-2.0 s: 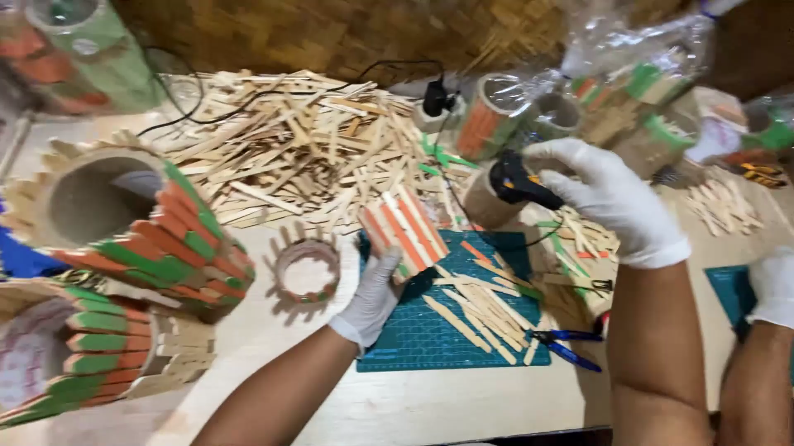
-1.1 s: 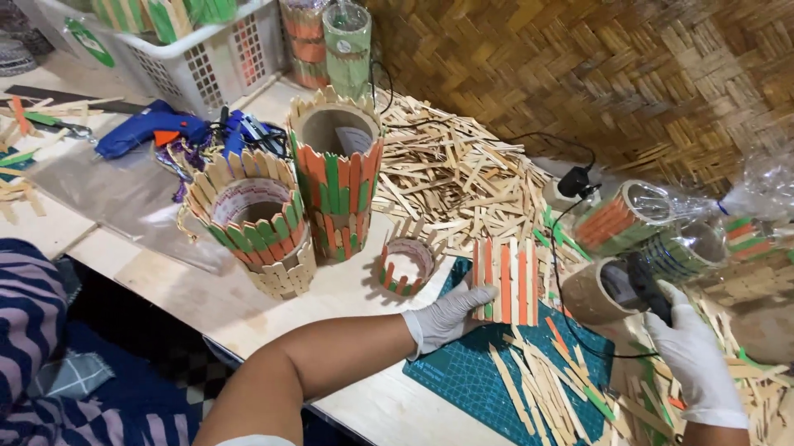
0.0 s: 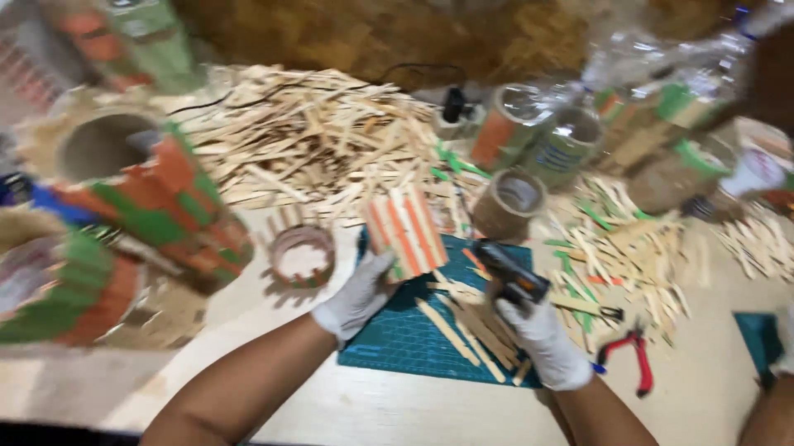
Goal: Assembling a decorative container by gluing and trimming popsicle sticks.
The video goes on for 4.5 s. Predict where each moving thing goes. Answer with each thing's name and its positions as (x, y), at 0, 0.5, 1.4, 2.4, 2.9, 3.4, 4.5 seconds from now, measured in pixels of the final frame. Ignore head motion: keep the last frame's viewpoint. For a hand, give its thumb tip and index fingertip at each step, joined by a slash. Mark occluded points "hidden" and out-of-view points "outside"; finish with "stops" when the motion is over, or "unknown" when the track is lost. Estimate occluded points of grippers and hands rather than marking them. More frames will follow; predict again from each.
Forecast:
black hot glue gun: (510, 271) (485, 294) (477, 291) (528, 195) stops
left hand: (395, 252)/(391, 222) (384, 252)/(384, 222) (403, 262)/(392, 218) (402, 261)/(375, 204) (415, 286)/(362, 209) (408, 287)/(361, 214) (481, 332)/(492, 324)
right hand: (495, 300)/(488, 263) (466, 315)/(455, 284) (467, 316)/(449, 283) (551, 229)/(563, 193) (595, 331)/(576, 309) (567, 385)/(557, 355) (561, 351)/(553, 325)

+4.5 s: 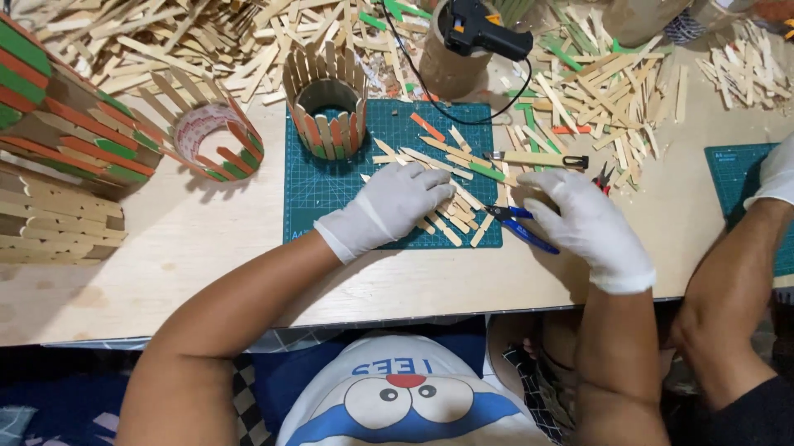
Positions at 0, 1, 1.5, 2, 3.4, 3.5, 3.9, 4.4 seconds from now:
left hand: (439, 201)/(450, 190) (411, 225)/(428, 215) (421, 243)/(436, 226) (420, 239)/(430, 225) (417, 238)/(425, 227) (413, 234)/(421, 225) (422, 180)/(426, 144) (413, 187)/(419, 151)
right hand: (521, 206)/(513, 180) (448, 197)/(430, 179) (444, 163)/(428, 133) (370, 62)/(344, 47) (452, 160)/(437, 157) (465, 149)/(455, 126) (435, 162)/(431, 138) (431, 159)/(422, 149)

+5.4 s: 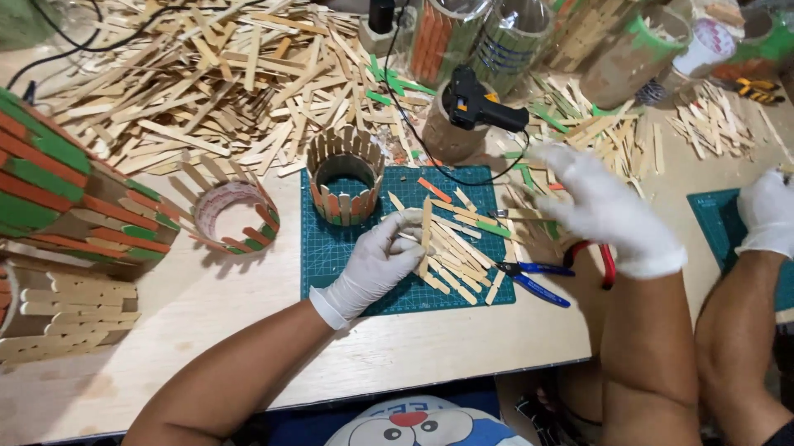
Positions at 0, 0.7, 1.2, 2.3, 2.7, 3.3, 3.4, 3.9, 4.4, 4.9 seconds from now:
blue-handled cutters: (531, 276) (531, 277) (492, 234) (481, 229) (477, 232) (474, 246) (480, 252) (458, 258) stops
left hand: (425, 249)/(428, 217) (422, 252)/(429, 225) (422, 259)/(430, 217) (419, 256)/(422, 212) (422, 256)/(424, 217) (429, 264)/(432, 233) (429, 264)/(434, 231) (427, 256)/(426, 216) stops
right hand: (536, 198)/(527, 152) (535, 302)/(520, 264) (498, 247)/(467, 222) (475, 239)/(467, 218) (474, 247)/(462, 217) (460, 267)/(443, 219) (465, 275)/(443, 223) (455, 272)/(431, 231) (453, 269)/(433, 226) (446, 260)/(431, 226)

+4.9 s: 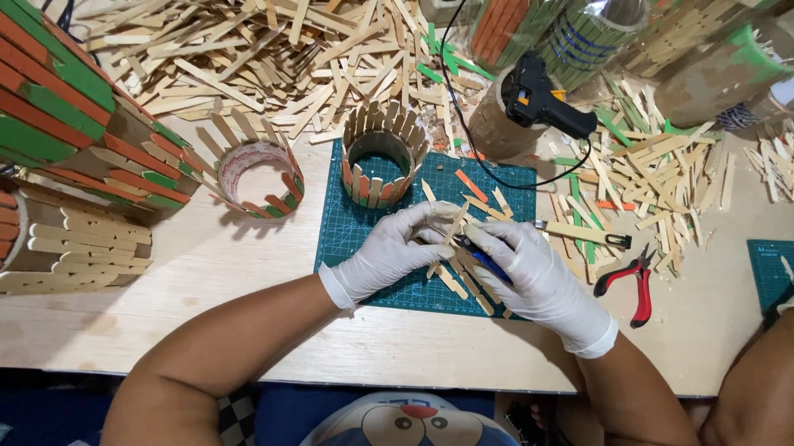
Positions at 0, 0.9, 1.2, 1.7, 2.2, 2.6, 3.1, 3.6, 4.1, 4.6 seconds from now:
blue-handled cutters: (481, 256) (483, 253) (482, 249) (480, 248) (475, 256) (495, 243) (491, 264) (502, 254) (531, 266) (557, 303)
plain pointed popsicle stick: (448, 239) (449, 236) (447, 235) (447, 231) (448, 231) (447, 232) (450, 238) (460, 235) (480, 253) (475, 248)
left hand: (457, 254)/(459, 209) (455, 248)/(458, 206) (454, 248)/(455, 206) (455, 244)/(454, 203) (456, 246)/(458, 203) (453, 247)/(457, 207) (451, 248)/(456, 210) (451, 246)/(461, 213) (452, 257)/(463, 237) (432, 313)/(445, 254)
right hand: (472, 266)/(465, 227) (469, 249)/(465, 224) (471, 243)/(467, 221) (469, 244)/(462, 222) (462, 245)/(455, 226) (483, 240)/(482, 217) (479, 276)/(469, 232) (494, 275)/(487, 229) (519, 281)/(495, 239) (547, 317)/(526, 280)

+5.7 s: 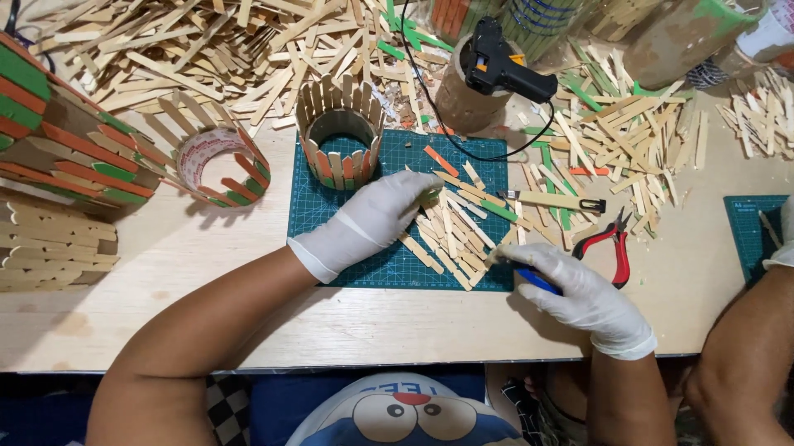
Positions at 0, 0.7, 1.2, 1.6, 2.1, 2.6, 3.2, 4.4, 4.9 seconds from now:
blue-handled cutters: (533, 276) (540, 281) (495, 264) (486, 207) (465, 203) (476, 283) (415, 318) (448, 316) (470, 312)
green popsicle stick: (434, 192) (436, 219) (428, 227) (398, 222) (399, 221) (397, 221) (393, 223) (400, 218) (192, 319)
left hand: (420, 205)/(440, 179) (432, 217)/(447, 196) (423, 225)/(436, 184) (395, 219)/(410, 190) (396, 219)/(411, 198) (394, 219)/(410, 197) (394, 218)/(409, 206) (406, 224)/(414, 213) (206, 345)/(244, 317)
right hand: (514, 290)/(501, 247) (509, 292)/(514, 260) (478, 269)/(463, 236) (480, 211)/(467, 171) (486, 184)/(458, 163) (491, 306)/(455, 321) (415, 329)/(407, 302) (451, 334)/(416, 335) (475, 329)/(438, 309)

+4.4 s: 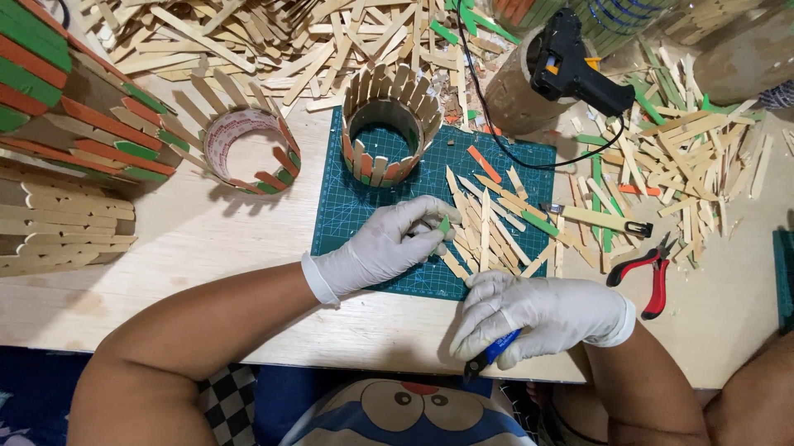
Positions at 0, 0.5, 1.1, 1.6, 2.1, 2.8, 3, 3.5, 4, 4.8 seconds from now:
blue-handled cutters: (494, 351) (514, 344) (450, 349) (505, 349) (611, 279) (612, 286) (622, 291) (640, 305) (640, 272) (533, 210)
green popsicle stick: (443, 228) (214, 313) outside (152, 363) (528, 214) (530, 214) (533, 219) (543, 235) (462, 163) (469, 147)
left hand: (449, 236)/(458, 224) (245, 376)/(282, 339) outside (151, 375)/(168, 355) (525, 228)/(554, 202) (515, 231)/(557, 140) (511, 243)/(559, 159) (515, 250)/(516, 246) (483, 170)/(476, 179) (487, 146)/(492, 145)
right hand: (498, 373)/(456, 364) (520, 366)/(477, 333) (449, 310)/(432, 310) (504, 308)/(496, 315) (591, 294)/(549, 256) (589, 303)/(543, 222) (604, 313)/(543, 227) (625, 325)/(549, 241) (623, 296)/(568, 216) (508, 232)/(528, 158)

